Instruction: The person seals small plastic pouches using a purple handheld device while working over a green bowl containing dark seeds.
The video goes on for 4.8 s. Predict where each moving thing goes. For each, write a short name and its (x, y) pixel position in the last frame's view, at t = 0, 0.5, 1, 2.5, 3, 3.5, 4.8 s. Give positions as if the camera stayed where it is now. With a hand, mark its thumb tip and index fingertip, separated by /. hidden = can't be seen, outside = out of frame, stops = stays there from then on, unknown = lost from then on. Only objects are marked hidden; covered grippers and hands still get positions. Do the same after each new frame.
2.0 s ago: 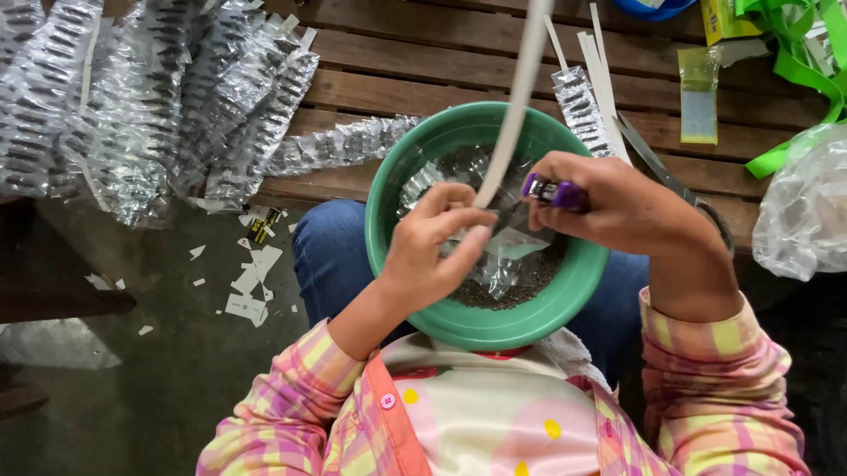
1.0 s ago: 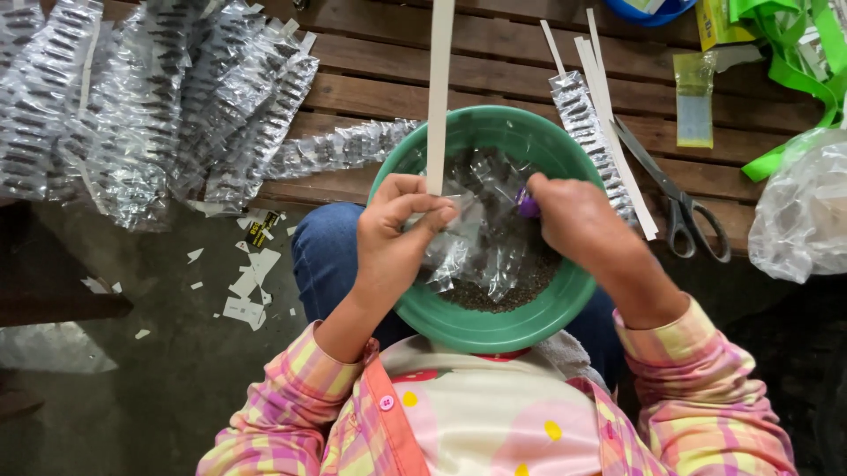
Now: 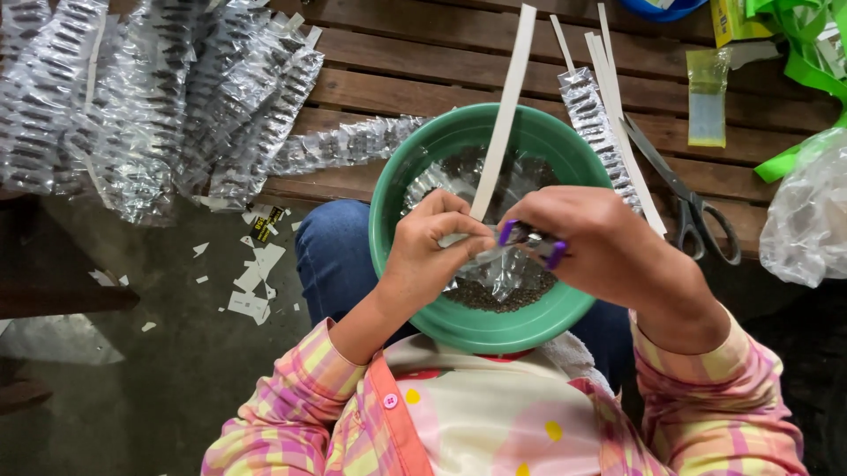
purple mini stapler: (532, 243) (519, 247) (529, 239) (558, 192) (572, 196) (544, 204) (551, 192)
long white cardboard strip: (508, 112) (515, 117) (519, 110) (515, 99) (463, 86) (473, 87) (483, 93)
small clear seed pouch: (484, 251) (480, 258) (489, 255) (498, 230) (482, 214) (479, 224) (485, 229)
left hand: (491, 238)/(488, 232) (491, 238)/(488, 238) (501, 253)/(497, 237) (483, 233)/(486, 226) (468, 214)/(466, 207) (471, 215)/(476, 208) (470, 220)/(470, 220)
right hand: (506, 232)/(512, 236) (491, 244)/(496, 239) (504, 244)/(520, 235) (501, 205)/(518, 195) (500, 212)/(517, 184) (489, 218)/(498, 195) (499, 211)/(508, 187)

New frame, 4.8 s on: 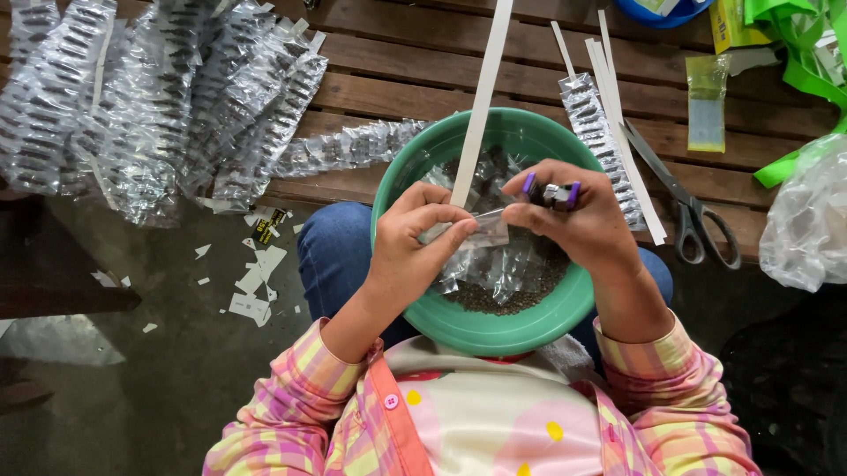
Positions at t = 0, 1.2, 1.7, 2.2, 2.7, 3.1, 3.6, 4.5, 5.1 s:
purple mini stapler: (551, 193) (547, 199) (539, 205) (545, 207) (535, 235) (506, 231) (539, 204) (543, 173) (497, 171)
long white cardboard strip: (484, 95) (510, 93) (553, 103) (561, 106) (578, 115) (541, 107) (499, 103) (370, 75) (356, 73)
small clear seed pouch: (486, 229) (480, 239) (482, 236) (486, 242) (498, 241) (485, 242) (473, 224) (413, 216) (413, 218)
left hand: (471, 220)/(471, 219) (454, 229)/(486, 204) (472, 224)/(477, 183) (476, 224)/(478, 224) (479, 227)/(484, 231) (476, 222)/(480, 227) (455, 210)/(458, 216) (396, 203)/(413, 187) (397, 195)/(414, 186)
right hand: (500, 211)/(509, 188) (496, 204)/(503, 204) (482, 214)/(501, 210) (484, 214)/(511, 212) (511, 256)/(510, 228) (489, 259)/(491, 231) (510, 252)/(506, 181) (542, 185)/(533, 157) (492, 191)/(484, 174)

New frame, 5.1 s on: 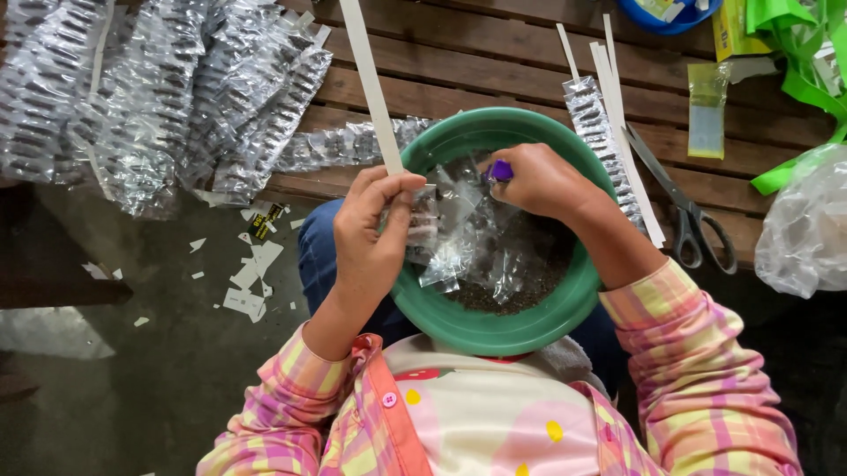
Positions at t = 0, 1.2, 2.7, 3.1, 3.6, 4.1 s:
purple mini stapler: (500, 172) (508, 154) (565, 186) (577, 175) (573, 191) (549, 193)
long white cardboard strip: (367, 69) (481, 69) (413, 65) (478, 79) (491, 93) (500, 90)
small clear seed pouch: hidden (475, 200) (505, 222) (502, 218) (510, 230) (496, 237)
left hand: (403, 192)/(421, 183) (467, 198)/(463, 193) (460, 206)/(459, 186) (481, 210)/(479, 211) (469, 217)/(474, 156) (476, 223)/(509, 209)
right hand: (495, 191)/(487, 174) (484, 179)/(475, 160) (526, 214)/(531, 212) (521, 199)/(529, 178) (525, 216)/(528, 207) (501, 208)/(508, 211)

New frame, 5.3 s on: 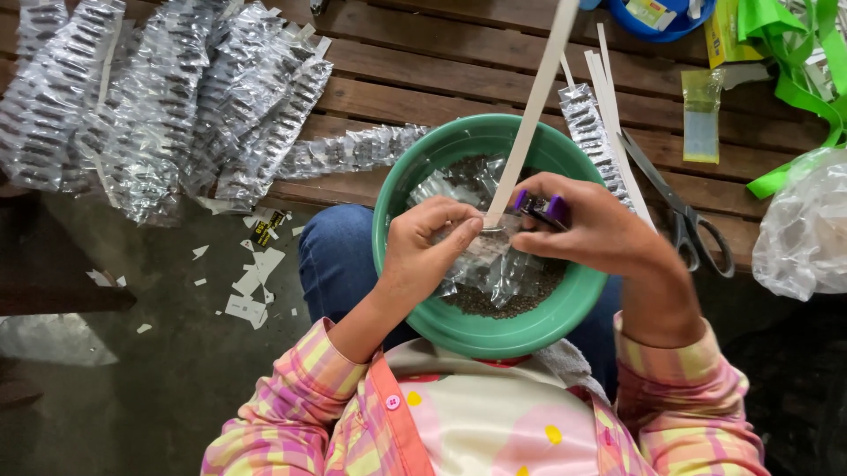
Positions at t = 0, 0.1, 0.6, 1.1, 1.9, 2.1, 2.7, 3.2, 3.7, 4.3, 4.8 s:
purple mini stapler: (541, 208) (541, 209) (510, 232) (517, 228) (505, 187) (534, 176) (548, 193) (557, 202) (556, 212) (552, 217) (567, 210)
long white cardboard strip: (539, 103) (530, 109) (576, 118) (636, 123) (388, 79) (358, 86) (473, 87) (442, 86) (456, 85) (502, 108) (486, 93)
small clear seed pouch: (492, 241) (496, 238) (490, 243) (486, 244) (409, 207) (416, 198) hidden hidden hidden hidden hidden
small clear seed pouch: hidden hidden hidden hidden hidden (504, 196) (494, 218) (491, 206) (488, 218) (496, 238) (499, 229)
left hand: (478, 221)/(482, 215) (479, 218)/(486, 214) (483, 219)/(488, 222) (484, 219)/(489, 219) (389, 184)/(402, 175) (393, 194)/(416, 184) (509, 233)/(494, 215) (481, 209)/(483, 205) (480, 216)/(476, 207) (482, 235)/(495, 229) (483, 227)/(489, 220)
right hand: (519, 240)/(513, 204) (532, 245)/(521, 207) (503, 259)/(515, 236) (495, 249)/(509, 229) (502, 204)/(509, 197) (529, 195)/(518, 177) (518, 209)/(524, 214) (509, 218)/(513, 192) (506, 220)/(512, 217) (504, 237)/(519, 242) (511, 226)/(521, 225)

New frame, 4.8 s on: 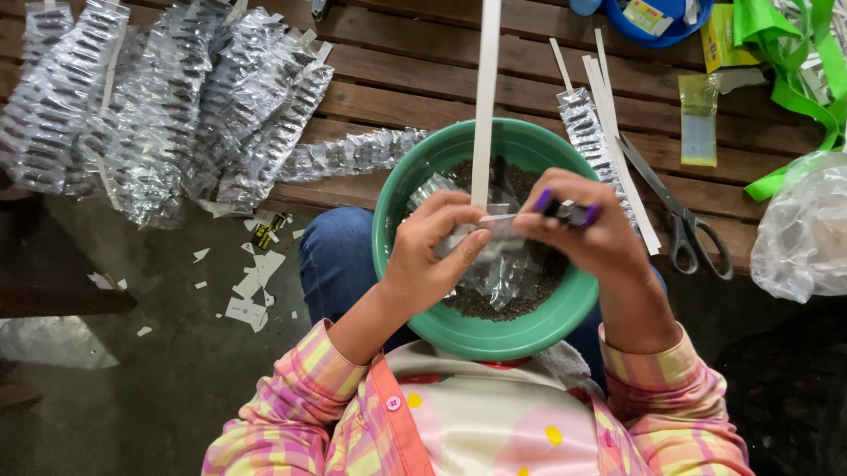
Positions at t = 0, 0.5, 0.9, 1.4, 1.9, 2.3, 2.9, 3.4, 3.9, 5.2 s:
purple mini stapler: (566, 210) (561, 203) (549, 211) (554, 212) (548, 211) (519, 226) (505, 223) (524, 220) (633, 209) (632, 178)
long white cardboard strip: (486, 95) (521, 108) (548, 110) (552, 113) (552, 111) (564, 120) (576, 112) (669, 124) (428, 62) (452, 6)
small clear seed pouch: (499, 229) (503, 243) (501, 245) (499, 245) (501, 236) (495, 243) (481, 231) (484, 234) (427, 177) (449, 84)
left hand: (483, 227)/(489, 220) (485, 243)/(506, 226) (487, 244)/(494, 246) (483, 226)/(489, 227) (476, 219)/(485, 220) (487, 225)/(490, 226) (476, 218)/(478, 200) (500, 235)/(498, 227) (415, 188)/(412, 197) (439, 91)/(438, 70)
right hand: (511, 226)/(521, 225) (510, 215)/(522, 225) (495, 227)/(516, 241) (501, 222)/(520, 235) (524, 247)/(531, 198) (504, 250)/(515, 221) (490, 243)/(512, 220) (491, 239)/(519, 220) (583, 219)/(616, 186) (598, 177)/(631, 150)

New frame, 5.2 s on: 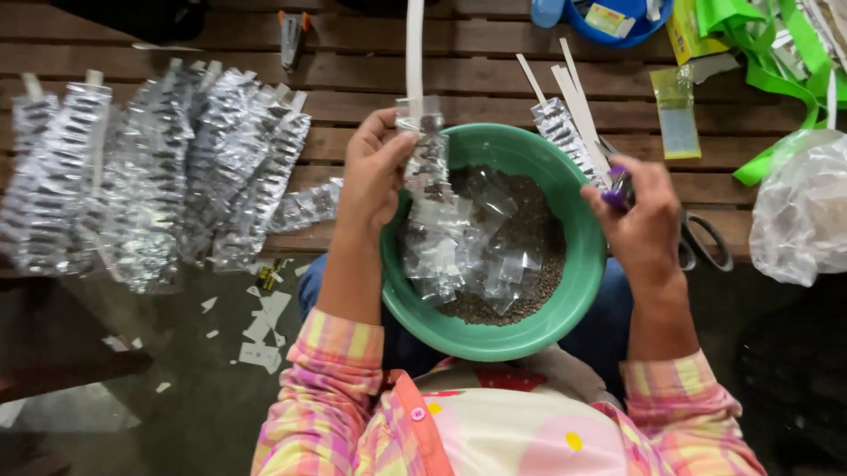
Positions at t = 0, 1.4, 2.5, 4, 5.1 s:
purple mini stapler: (618, 189) (494, 197) (522, 181) (535, 195) (541, 176)
long white cardboard strip: (414, 53) (433, 76) (455, 75) (563, 135) (436, 66)
small clear seed pouch: (422, 126) (436, 151) (450, 163) hidden hidden
small clear seed pouch: hidden hidden (518, 217) (492, 219) (485, 168)
left hand: (414, 133)/(410, 113) (430, 144)/(427, 124) (436, 159)/(443, 136) (492, 209)/(494, 211) (476, 183)/(474, 169)
right hand: (584, 192)/(613, 161) (509, 200)/(486, 180) (514, 201)/(512, 185) (496, 198)/(495, 192) (491, 185)/(499, 160)

